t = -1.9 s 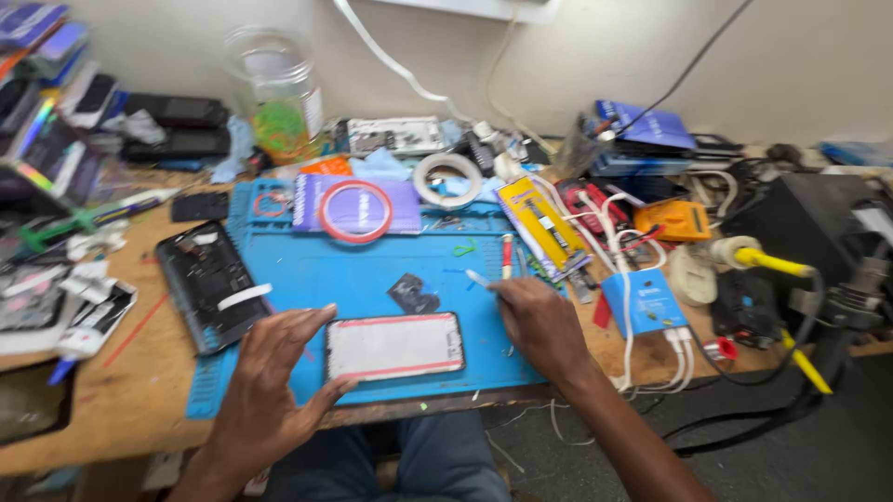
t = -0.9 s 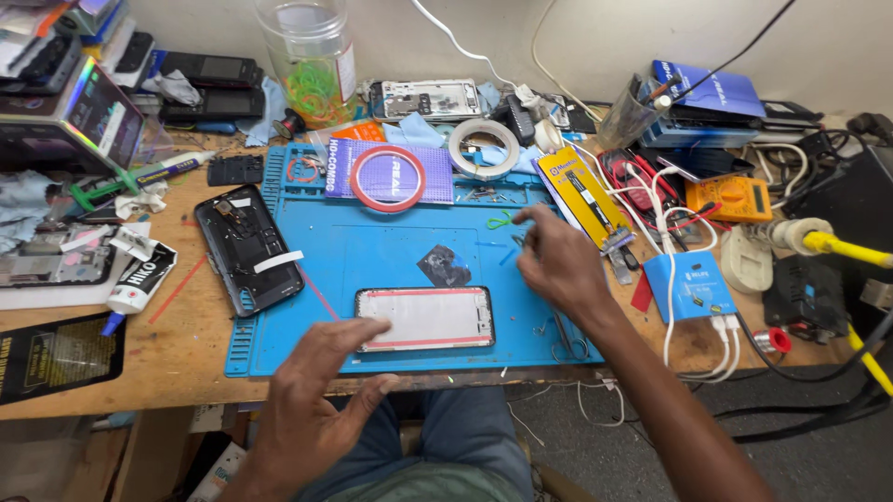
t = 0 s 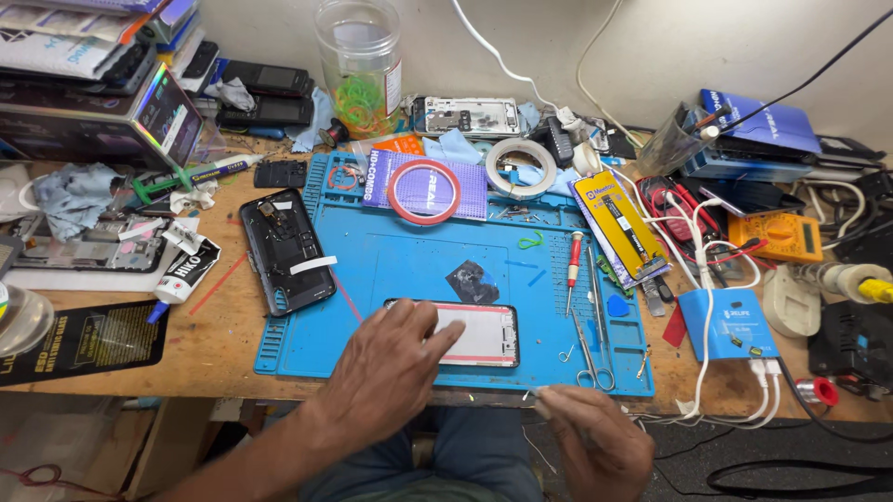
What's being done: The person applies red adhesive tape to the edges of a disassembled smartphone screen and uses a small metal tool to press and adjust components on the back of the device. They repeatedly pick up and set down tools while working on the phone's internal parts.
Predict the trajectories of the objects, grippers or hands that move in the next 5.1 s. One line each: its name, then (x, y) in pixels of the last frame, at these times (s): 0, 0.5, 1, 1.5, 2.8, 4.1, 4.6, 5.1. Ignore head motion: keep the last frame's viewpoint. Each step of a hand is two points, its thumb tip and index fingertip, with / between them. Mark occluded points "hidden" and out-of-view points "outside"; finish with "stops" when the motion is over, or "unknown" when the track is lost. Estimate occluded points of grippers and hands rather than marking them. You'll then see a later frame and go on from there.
small metal blade: (536, 395) (573, 418) (563, 416) (559, 414) (579, 422) (564, 370) (572, 355) (571, 358)
left hand: (432, 358)/(452, 329) (446, 344)/(464, 320) (477, 333)/(502, 316) (424, 332)/(451, 313) (459, 357)/(487, 356) (484, 352)/(516, 349) (456, 384)/(480, 303) (385, 367)/(419, 295)
right hand: (543, 410)/(550, 396) (583, 429)/(588, 418) (576, 431)/(581, 417) (568, 430)/(573, 415) (589, 437)/(592, 422) (564, 378)/(565, 361) (578, 366)/(585, 340) (561, 367)/(564, 332)

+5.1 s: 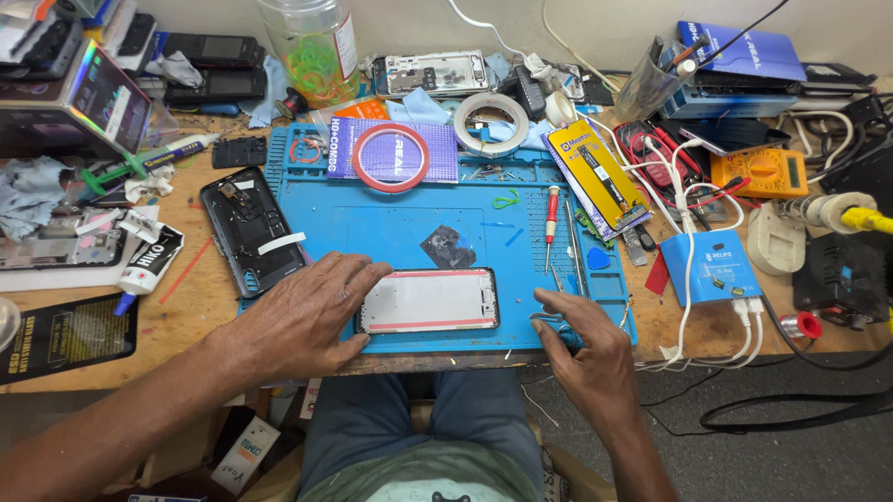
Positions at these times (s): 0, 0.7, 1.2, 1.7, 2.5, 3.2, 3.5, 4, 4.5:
smartphone frame with red tape strips: (427, 300) (440, 284) (437, 273) (437, 291) (463, 318) (464, 300) (431, 276) (428, 265) (425, 270)
red-handled precision screwdriver: (550, 226) (550, 226) (550, 226) (550, 226) (550, 226) (550, 226) (550, 226) (562, 183) (514, 165)
left hand: (357, 340)/(387, 265) (371, 291)/(374, 239) (363, 265)/(374, 256) (373, 312)/(365, 261) (430, 400)/(405, 289) (486, 299)/(467, 206) (448, 242)/(447, 172) (430, 216)/(460, 177) (413, 201)/(452, 169)
right hand: (538, 327)/(540, 292) (515, 302)/(527, 245) (527, 287)/(536, 248) (536, 321)/(546, 278) (496, 333)/(486, 306) (465, 328)/(465, 294) (606, 263)/(605, 245) (552, 204)/(564, 173) (505, 183)/(567, 126)

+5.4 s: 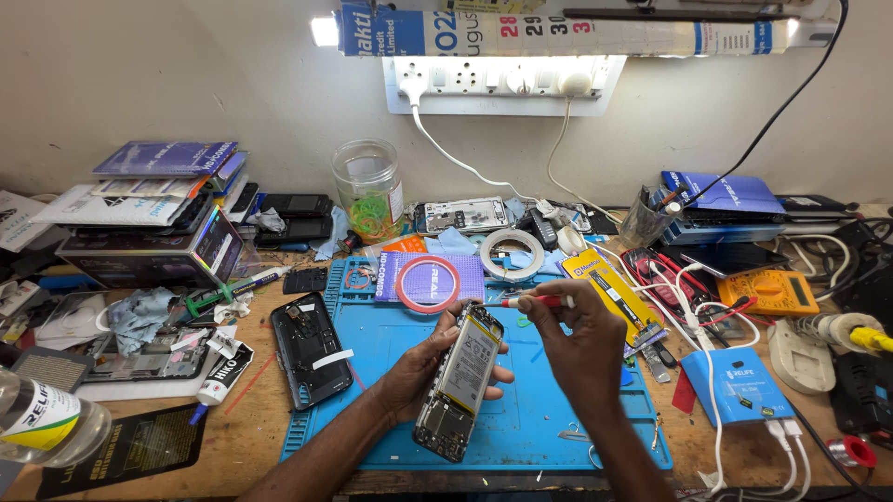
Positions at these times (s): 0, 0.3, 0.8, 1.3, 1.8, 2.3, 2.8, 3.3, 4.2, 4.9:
smartphone frame with red tape strips: (459, 382) (460, 386) (457, 386) (458, 385) (458, 388) (459, 387) (459, 388) (460, 388) (476, 380) (472, 415)
red-handled precision screwdriver: (530, 301) (536, 314) (536, 319) (539, 320) (537, 325) (541, 324) (537, 328) (542, 328) (569, 361) (569, 361)
left hand: (452, 325)/(478, 298) (463, 330)/(482, 309) (463, 329)/(479, 308) (465, 330)/(479, 310) (468, 333)/(479, 312) (469, 334)/(483, 314) (471, 335)/(484, 315) (470, 333)/(484, 315) (490, 403)/(512, 327) (477, 427)/(491, 346)
right hand: (524, 304)/(536, 289) (540, 309)/(536, 303) (539, 316)/(537, 292) (540, 315)/(538, 295) (548, 322)/(547, 299) (542, 330)/(545, 308) (551, 325)/(550, 307) (547, 333)/(551, 310) (611, 347)/(613, 322) (611, 385)/(610, 365)

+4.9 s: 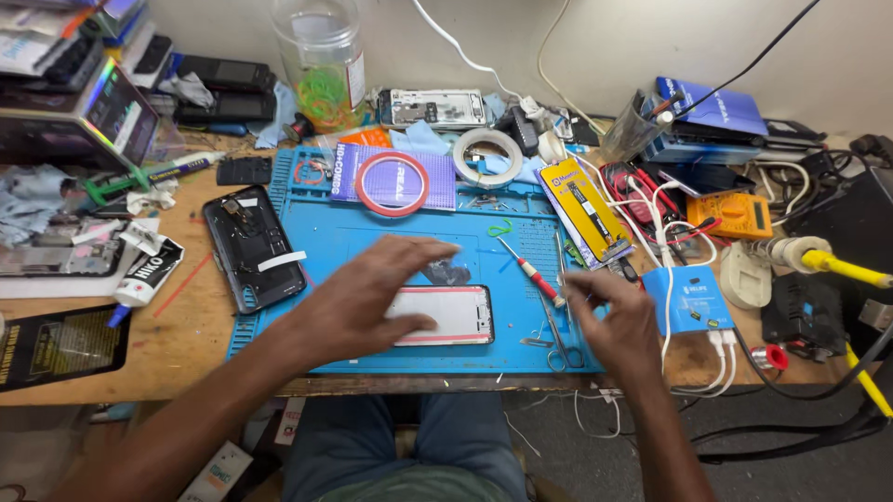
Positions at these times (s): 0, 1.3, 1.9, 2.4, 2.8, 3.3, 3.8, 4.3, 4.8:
smartphone frame with red tape strips: (430, 315) (430, 315) (430, 315) (430, 315) (430, 315) (430, 315) (424, 307) (386, 273) (386, 275)
small metal blade: (534, 342) hidden (490, 292) (475, 274) (472, 272) (470, 270) (513, 252) (480, 265) (474, 225)
left hand: (429, 330)/(452, 250) (419, 441)/(419, 428) (426, 340)/(438, 308) (449, 339)/(452, 291) (452, 335)/(454, 287) (451, 338)/(455, 291) (426, 340)/(443, 259) (398, 276)/(408, 222) (397, 258)/(406, 236)
right hand: (560, 293)/(562, 275) (447, 441)/(445, 428) (506, 309)/(507, 296) (495, 302)/(493, 287) (492, 305)/(488, 291) (490, 304)/(487, 290) (530, 287)/(527, 277) (475, 314)/(472, 283) (422, 288)/(453, 235)

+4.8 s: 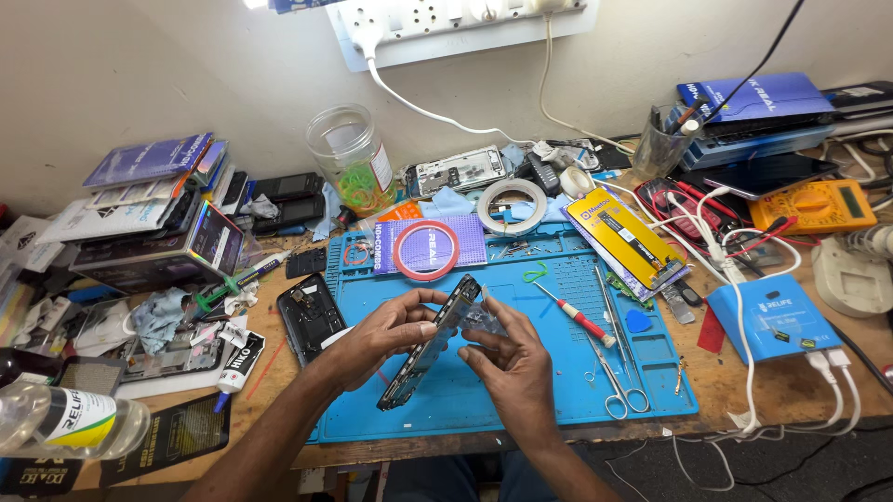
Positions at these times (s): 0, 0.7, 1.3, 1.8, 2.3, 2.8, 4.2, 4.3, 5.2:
smartphone frame with red tape strips: (431, 342) (433, 360) (432, 373) (431, 377) (434, 377) (437, 379) (454, 391) (454, 394) (451, 404)
small metal blade: (486, 291) (506, 257) (474, 276) (484, 264) (495, 264) (502, 271) (518, 270) (522, 267) (513, 269)
left hand: (431, 328)/(447, 301) (436, 336)/(455, 320) (438, 352)/(459, 332) (440, 349)/(461, 334) (438, 337)/(467, 333) (439, 339)/(470, 333) (453, 358)/(473, 329) (453, 357)/(472, 330) (449, 373)/(474, 333)
right hand: (463, 351)/(487, 296) (488, 319)/(506, 266) (502, 336)/(476, 284) (499, 331)/(486, 268) (493, 329)/(491, 279) (490, 332)/(497, 287) (506, 333)/(514, 287) (505, 335)/(515, 285) (497, 348)/(511, 273)

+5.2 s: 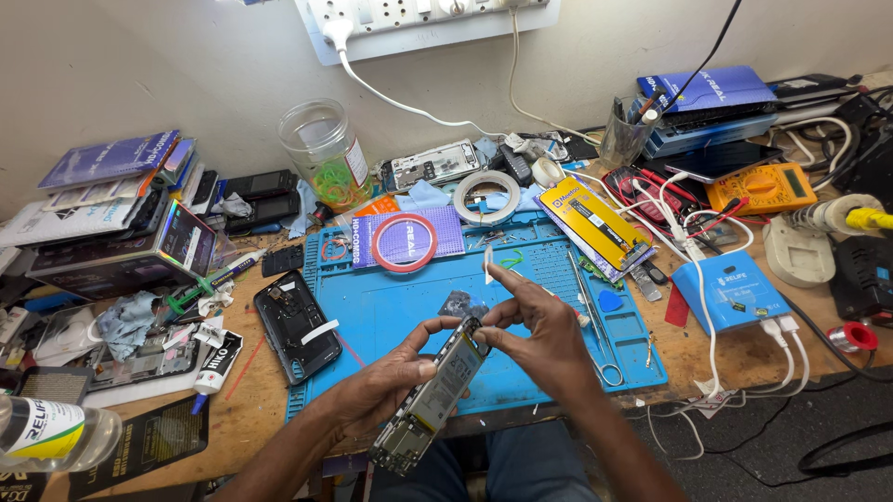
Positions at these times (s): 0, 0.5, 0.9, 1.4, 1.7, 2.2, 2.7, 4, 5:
smartphone frame with red tape strips: (433, 396) (430, 373) (444, 367) (440, 369) (435, 369) (431, 366) (430, 367) stops
small metal blade: (488, 261) (506, 260) (501, 272) (531, 367) (514, 362) (509, 363) (525, 346) (484, 328) (484, 332)
left hand: (429, 364)/(453, 325) (439, 388)/(455, 312) (446, 403)/(458, 321) (444, 409)/(465, 368) (448, 413)/(478, 373) (460, 423)/(481, 362) (447, 405)/(477, 366) (449, 403)/(467, 361) (451, 401)/(465, 360)
right hand: (475, 338)/(486, 265) (498, 342)/(508, 273) (508, 360)/(500, 289) (545, 378)/(539, 363) (522, 373)/(517, 355) (518, 366)/(521, 353) (533, 356)/(527, 340) (490, 330)/(492, 322) (491, 333)/(491, 326)

